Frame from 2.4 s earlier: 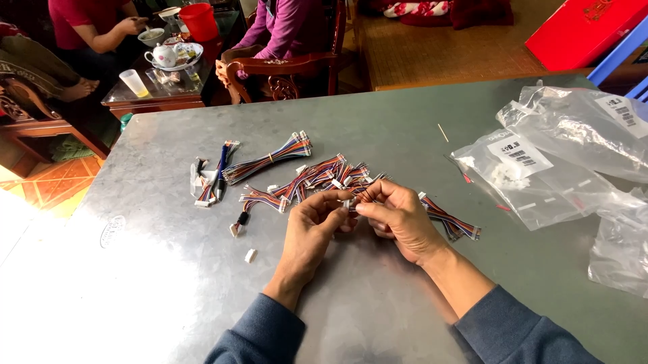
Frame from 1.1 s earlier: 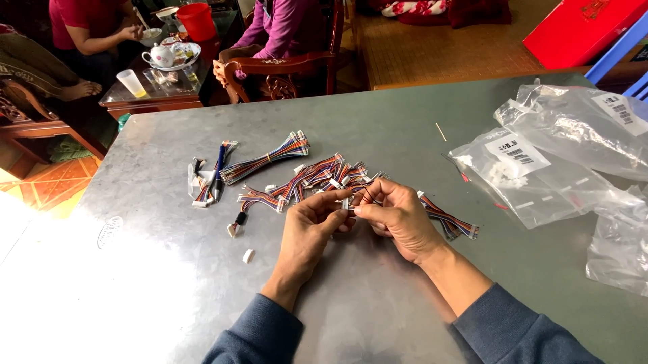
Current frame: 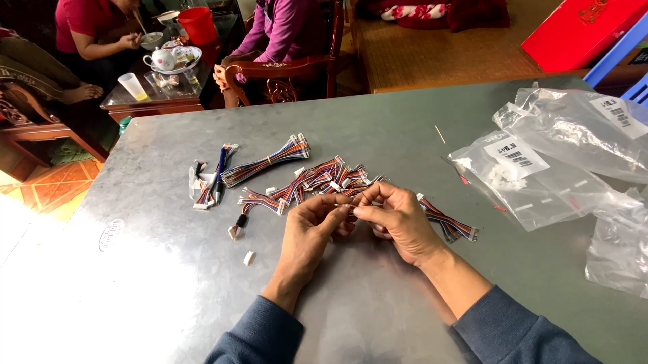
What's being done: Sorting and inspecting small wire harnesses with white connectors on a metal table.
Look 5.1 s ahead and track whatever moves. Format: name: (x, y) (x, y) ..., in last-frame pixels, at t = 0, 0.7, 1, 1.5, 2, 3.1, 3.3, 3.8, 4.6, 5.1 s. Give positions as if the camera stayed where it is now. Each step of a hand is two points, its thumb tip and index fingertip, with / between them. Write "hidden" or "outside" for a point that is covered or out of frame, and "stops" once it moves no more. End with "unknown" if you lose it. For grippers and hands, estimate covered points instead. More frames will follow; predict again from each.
bunch of loose multicolored wires: (363, 200) (364, 200) (362, 202) (364, 202) (363, 202) (363, 201) (363, 201) (368, 192) (374, 194) (373, 186)
wire harness with white connector: (350, 208) (350, 208) (350, 208) (352, 209) (351, 209) (351, 209) (350, 209) (353, 205) (345, 198) (332, 202)
left hand: (349, 210)/(353, 199) (347, 214)/(352, 195) (344, 214)/(350, 196) (345, 216)/(351, 198) (346, 215)/(352, 196) (347, 215)/(351, 197) (347, 214)/(353, 196) (345, 215)/(352, 197) (322, 191)/(337, 214) (324, 207)/(304, 162)
right hand: (353, 210)/(360, 208) (354, 213)/(362, 209) (358, 201)/(362, 200) (357, 206)/(362, 207) (357, 210)/(361, 209) (357, 212)/(364, 211) (357, 214)/(364, 214) (354, 213)/(361, 209) (373, 204)/(368, 194) (373, 186)/(373, 189)

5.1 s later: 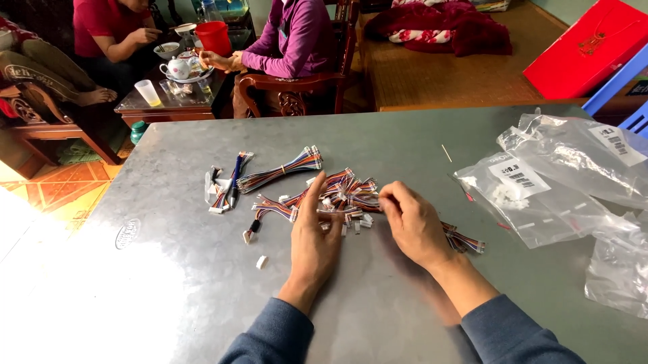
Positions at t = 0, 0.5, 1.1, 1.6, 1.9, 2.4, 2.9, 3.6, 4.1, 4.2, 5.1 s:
bunch of loose multicolored wires: (383, 199) (380, 201) (379, 207) (374, 207) (374, 210) (367, 201) (392, 200) (387, 198) (381, 205) (383, 205) (375, 210)
wire harness with white connector: (346, 211) (338, 217) (332, 217) (327, 218) (327, 218) (327, 218) (327, 218) (327, 218) hidden hidden hidden
small white connector housing: hidden hidden hidden hidden hidden hidden hidden (376, 243) (353, 219) (354, 218) (347, 210)
left hand: (337, 216)/(319, 173) (316, 207)/(323, 193) (361, 223)/(357, 217) (359, 225)/(361, 231) (371, 230)/(376, 239) (358, 218)/(367, 225) (373, 247)/(374, 239) (370, 246)/(373, 241) (352, 224)/(350, 215) (351, 225)/(350, 215) (345, 210)/(349, 202)
right hand: (383, 199)/(382, 202) (378, 203)/(377, 213) (376, 196)/(375, 214) (356, 213)/(364, 223) (363, 204)/(367, 216) (372, 197)/(373, 213) (384, 193)/(384, 193) (378, 210)/(381, 211) (364, 214)/(367, 214) (366, 213)/(366, 212) (360, 221)/(365, 224)

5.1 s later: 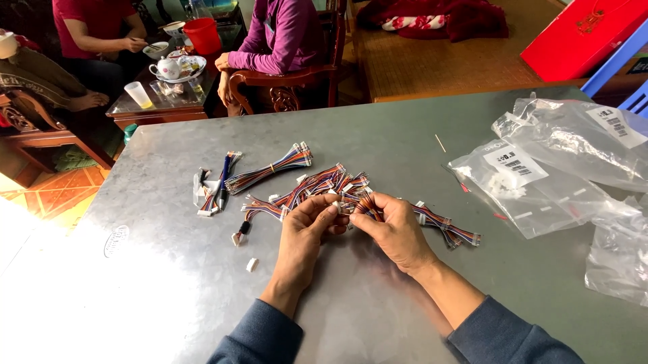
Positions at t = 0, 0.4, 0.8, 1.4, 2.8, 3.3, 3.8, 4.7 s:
left hand: (335, 207)/(339, 198) (337, 209)/(342, 200) (338, 212)/(344, 200) (342, 208)/(346, 206) (338, 218)/(345, 202) (344, 212)/(349, 206) (344, 221)/(349, 201) (348, 214)/(350, 207)

